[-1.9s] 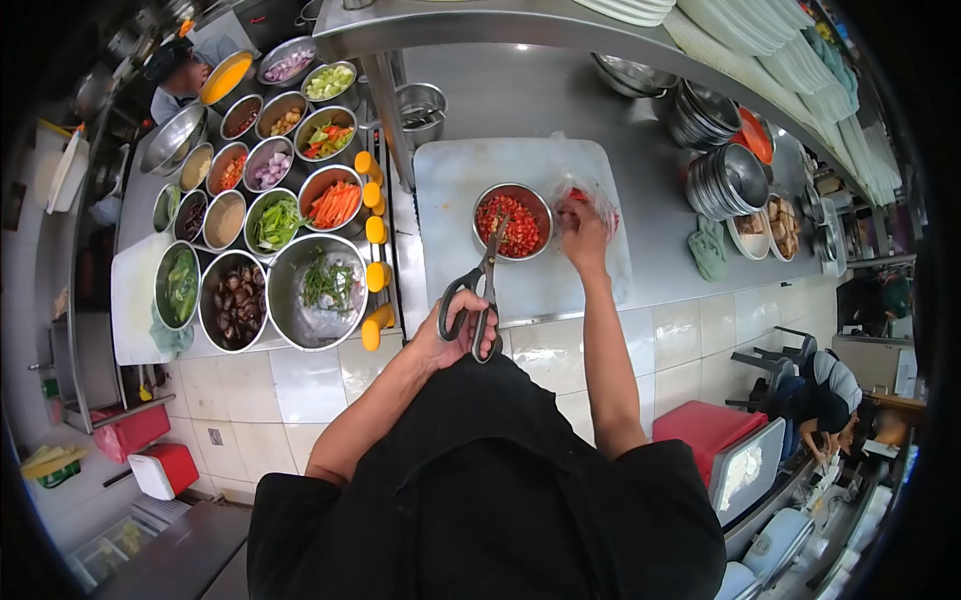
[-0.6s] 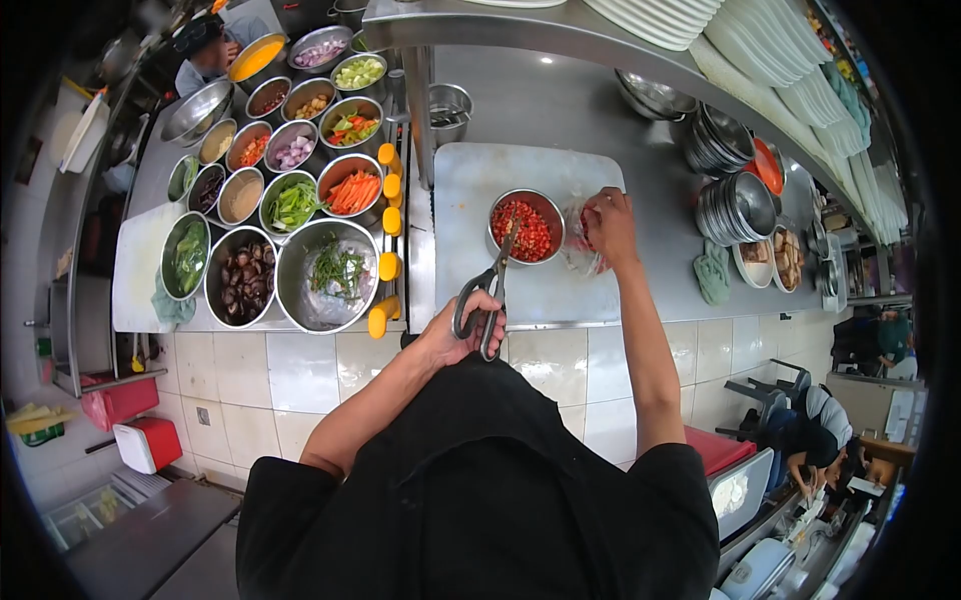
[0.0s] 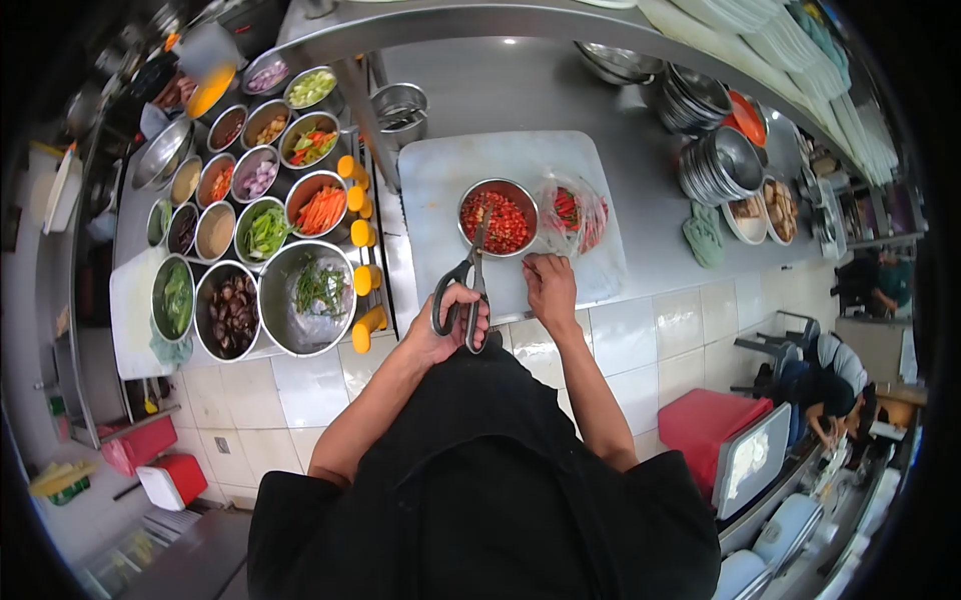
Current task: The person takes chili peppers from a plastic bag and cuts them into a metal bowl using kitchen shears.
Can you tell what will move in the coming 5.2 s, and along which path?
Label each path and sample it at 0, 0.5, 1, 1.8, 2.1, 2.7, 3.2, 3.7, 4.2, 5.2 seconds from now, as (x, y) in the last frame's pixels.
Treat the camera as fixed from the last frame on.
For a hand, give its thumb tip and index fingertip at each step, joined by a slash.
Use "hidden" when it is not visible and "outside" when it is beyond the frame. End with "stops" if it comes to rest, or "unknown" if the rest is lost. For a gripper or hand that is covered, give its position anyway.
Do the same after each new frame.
red chili pepper: hidden (537, 273) (543, 266) (514, 223) (512, 225) (515, 226) (517, 229) (514, 235) stops
left hand: (471, 293)/(481, 309) (469, 284)/(485, 304) (472, 283)/(485, 303) (482, 289)/(490, 313) (485, 294)/(495, 321) stops
right hand: (529, 273)/(531, 261) (555, 289)/(558, 277) (561, 280)/(564, 276) (536, 226)/(536, 221) (536, 229)/(536, 220) (535, 229)/(536, 223) (533, 232)/(534, 225) (529, 234)/(530, 229) (521, 235)/(523, 231) (521, 236)/(521, 230)

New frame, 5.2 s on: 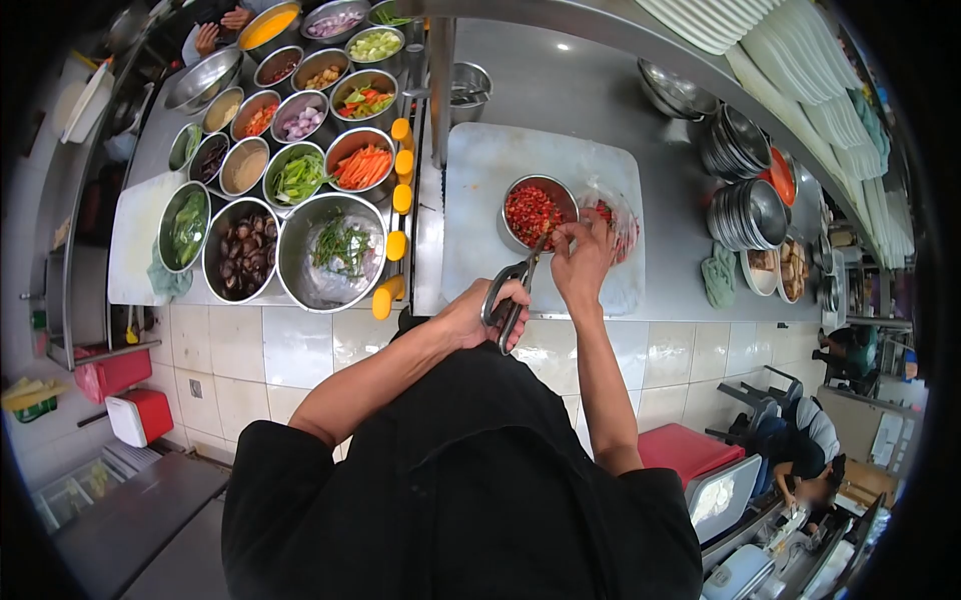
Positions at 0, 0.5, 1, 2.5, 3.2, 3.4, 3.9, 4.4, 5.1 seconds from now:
black-handled kitchen shears: (524, 270) (528, 269) (518, 267) (501, 257) stops
left hand: (526, 292)/(524, 314) (530, 292)/(529, 318) (522, 294)/(519, 309) (496, 283)/(499, 295) stops
right hand: (562, 237)/(564, 232) (561, 236)/(562, 231) (552, 216)/(554, 213) (590, 209)/(594, 181) (578, 218)/(588, 221) (581, 215)/(592, 219) (606, 251)/(608, 256) (611, 249)/(603, 240) (610, 244)/(606, 234)

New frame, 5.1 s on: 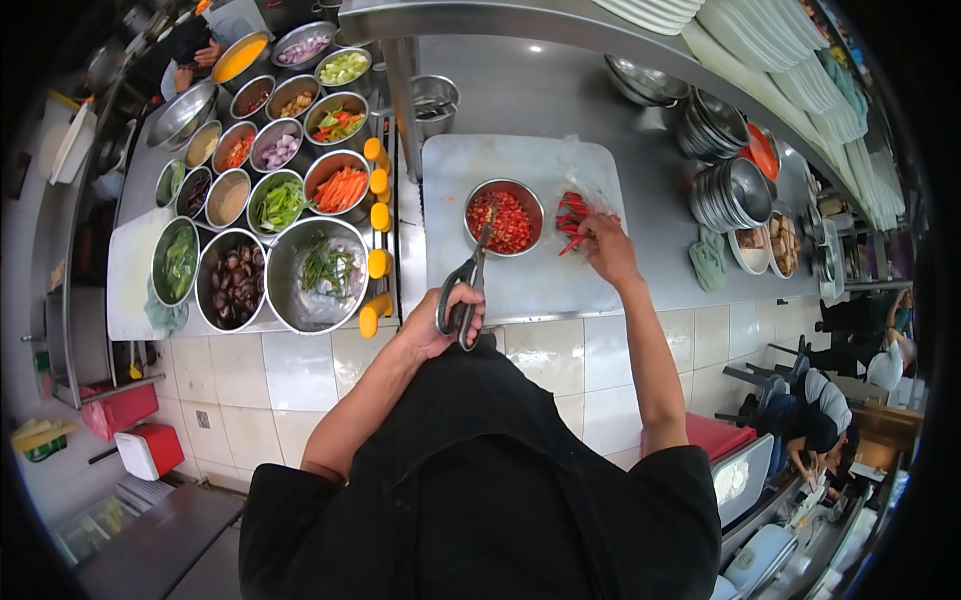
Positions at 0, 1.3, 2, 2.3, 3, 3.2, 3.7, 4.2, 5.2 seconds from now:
black-handled kitchen shears: (473, 267) (477, 268) (484, 270) (487, 273) (492, 272) (491, 273) (495, 273) (496, 273) (489, 279)
red chili pepper: (572, 244) (548, 216) (523, 226) (523, 231) (523, 233) (523, 234) (519, 238) stops
left hand: (475, 292)/(479, 305) (475, 288)/(485, 308) (489, 298)/(497, 317) (489, 294)/(495, 311) (493, 291)/(499, 311) (495, 300)/(503, 325) stops
right hand: (591, 240)/(585, 231) (572, 223)/(572, 219) (546, 231)/(546, 223) (542, 235)/(543, 227) (537, 233)/(539, 227) (540, 232)/(542, 226) (531, 233)/(533, 227) stops

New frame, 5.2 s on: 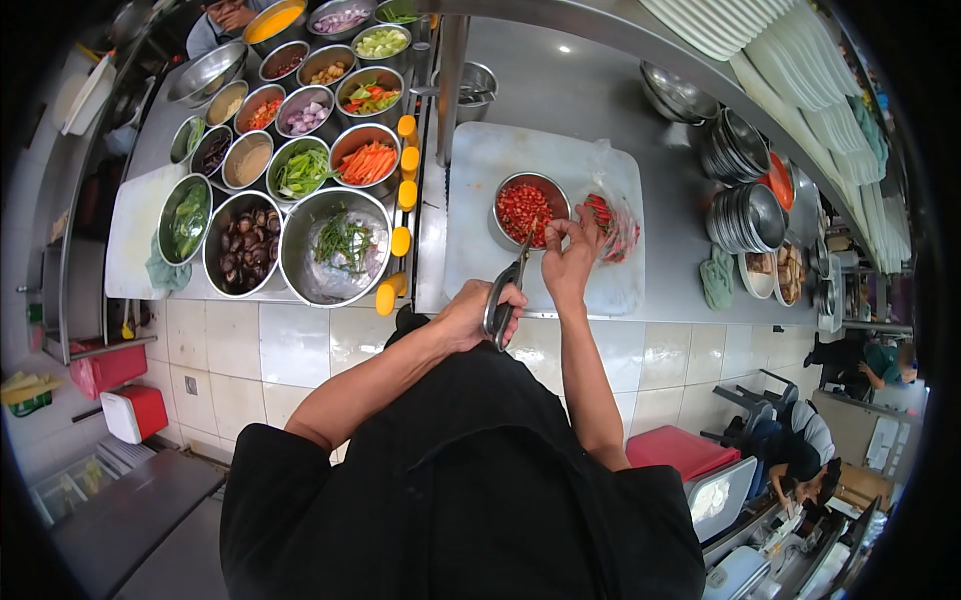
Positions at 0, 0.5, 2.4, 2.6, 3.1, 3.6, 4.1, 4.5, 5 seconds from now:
red chili pepper: hidden hidden hidden hidden (601, 253) (599, 256) (601, 234) (549, 225) (547, 229)
right hand: (553, 232)/(555, 225) (554, 223)/(557, 219) (618, 214)/(618, 206) (633, 214)/(634, 215) (611, 263)/(615, 260) (610, 270)/(612, 268) (617, 251)/(616, 251) (571, 239)/(573, 235) (567, 239)/(569, 232)

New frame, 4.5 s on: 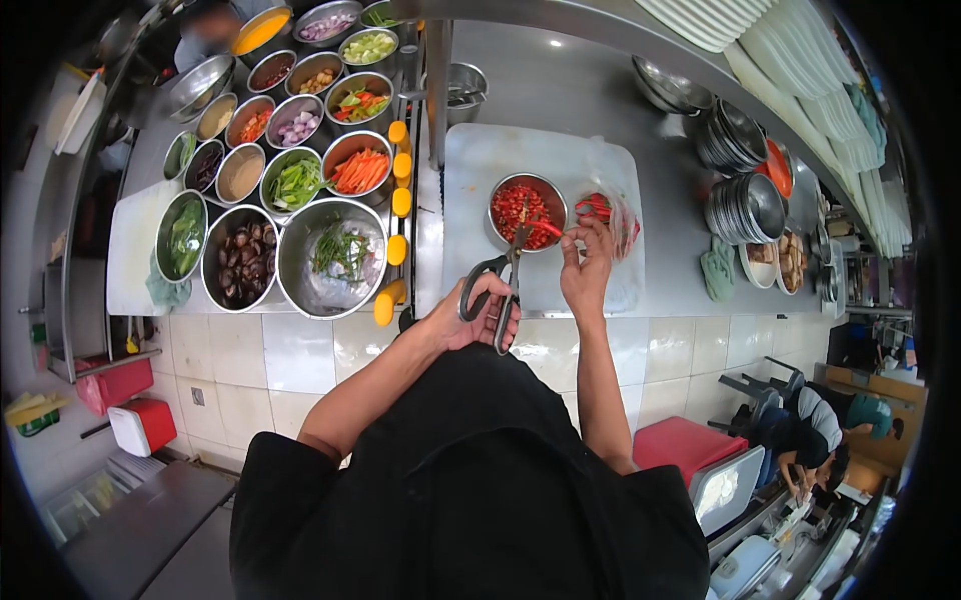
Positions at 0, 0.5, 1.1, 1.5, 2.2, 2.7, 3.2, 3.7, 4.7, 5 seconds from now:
black-handled kitchen shears: (506, 262) (512, 263) (509, 265) (513, 270) (516, 269) (514, 270) (514, 274) (496, 299) (500, 272) (501, 270)
left hand: (503, 286)/(517, 315) (512, 289)/(514, 315) (510, 293)/(514, 314) (517, 295)/(516, 318) (519, 292)/(518, 316) (518, 292)/(517, 315) (523, 302)/(516, 316) (508, 296)/(513, 312) (499, 298)/(502, 314) (500, 294)/(502, 308)
right hand: (568, 239)/(570, 235) (564, 239)/(566, 233) (563, 238)/(563, 231) (562, 236)/(562, 230) (551, 234)/(553, 228) (551, 235)/(551, 229) (550, 236)/(551, 230) (396, 216)/(398, 185) (603, 234)/(603, 222) (597, 232)/(598, 222)

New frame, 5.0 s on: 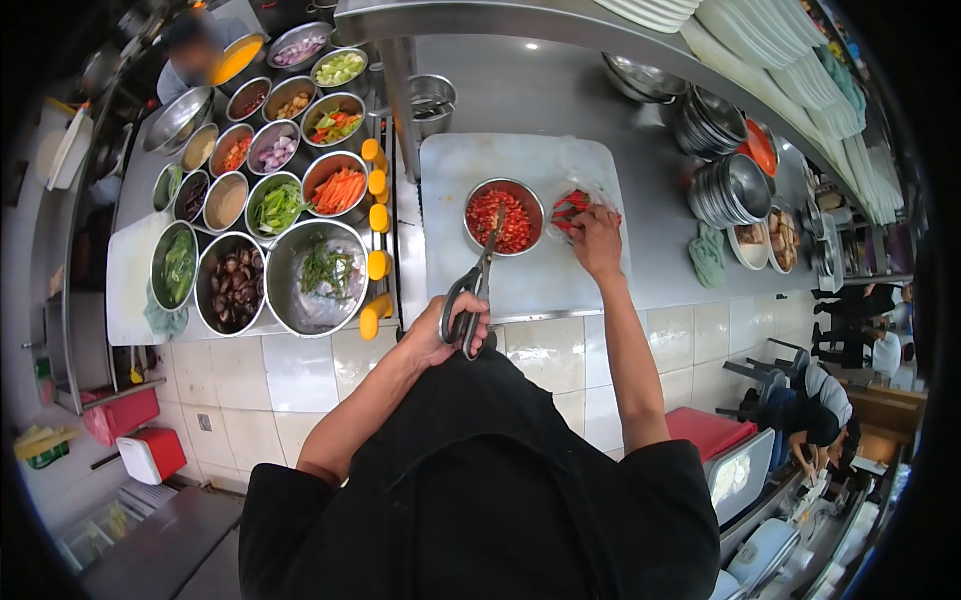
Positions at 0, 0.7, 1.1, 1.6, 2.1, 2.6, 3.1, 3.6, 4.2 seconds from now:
red chili pepper: (565, 222) (592, 197) (537, 221) (524, 230) stops
left hand: (480, 300)/(483, 314) (481, 297)/(485, 310) (478, 293)/(490, 319) (487, 295)/(493, 314) (494, 301)/(496, 321) (493, 295)/(501, 326) (496, 300)/(500, 324) (494, 299)/(497, 322) (491, 304)/(497, 330)
right hand: (577, 229)/(577, 219) (597, 217)/(597, 215) (560, 233)/(562, 228) (551, 240)/(550, 233) (550, 236)/(549, 228) (546, 237)/(546, 231) (541, 239)/(539, 232) stops

